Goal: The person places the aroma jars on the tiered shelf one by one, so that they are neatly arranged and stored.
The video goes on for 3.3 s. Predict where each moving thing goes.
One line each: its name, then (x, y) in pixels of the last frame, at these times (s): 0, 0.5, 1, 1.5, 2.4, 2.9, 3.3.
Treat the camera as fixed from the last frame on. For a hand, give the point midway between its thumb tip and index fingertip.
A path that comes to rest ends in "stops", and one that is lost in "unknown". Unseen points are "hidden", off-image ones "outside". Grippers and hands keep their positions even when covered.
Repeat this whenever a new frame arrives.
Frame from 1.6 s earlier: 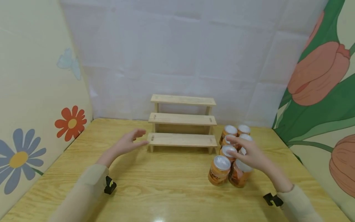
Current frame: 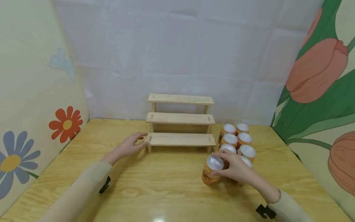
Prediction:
orange aroma jar with white lid: (212, 170) (210, 170) (208, 169) (210, 163) (207, 124) (199, 105) (191, 96)
right hand: (200, 163) (197, 161) (194, 163) (198, 152) (200, 113) (191, 94) (182, 86)

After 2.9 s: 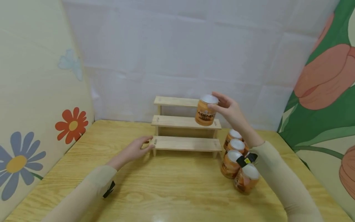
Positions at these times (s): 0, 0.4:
orange aroma jar with white lid: (206, 110) (198, 100)
right hand: (199, 98) (189, 89)

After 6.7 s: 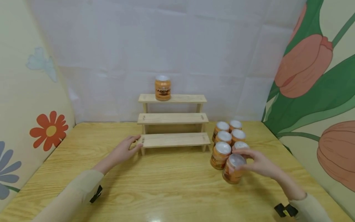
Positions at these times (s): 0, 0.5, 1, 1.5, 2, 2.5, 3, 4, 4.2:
orange aroma jar with white lid: (234, 169) (234, 171) (231, 170) (230, 171) (235, 160) (232, 143) (221, 121) (197, 91) (193, 90)
right hand: (221, 158) (221, 161) (220, 162) (220, 162) (224, 149) (221, 134) (211, 112) (187, 83) (183, 82)

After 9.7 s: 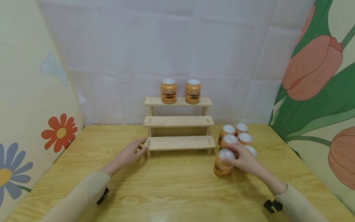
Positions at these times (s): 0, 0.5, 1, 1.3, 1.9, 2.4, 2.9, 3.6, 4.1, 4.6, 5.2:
orange aroma jar with white lid: (224, 163) (224, 163) (223, 163) (222, 163) (221, 163) (219, 149) (208, 130) (184, 114) (168, 111) (162, 113) (161, 113)
right hand: (210, 152) (211, 154) (210, 156) (211, 154) (209, 154) (207, 141) (197, 121) (174, 104) (157, 101) (149, 105) (150, 104)

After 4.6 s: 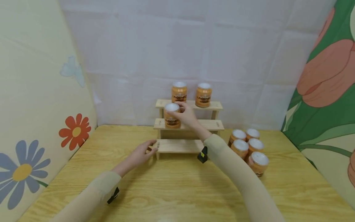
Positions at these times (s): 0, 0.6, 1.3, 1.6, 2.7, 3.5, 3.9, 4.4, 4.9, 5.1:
right hand: (160, 107) (160, 106) (161, 106) (161, 106) (167, 112) (206, 116) (222, 122) (236, 134) (244, 147) (246, 152)

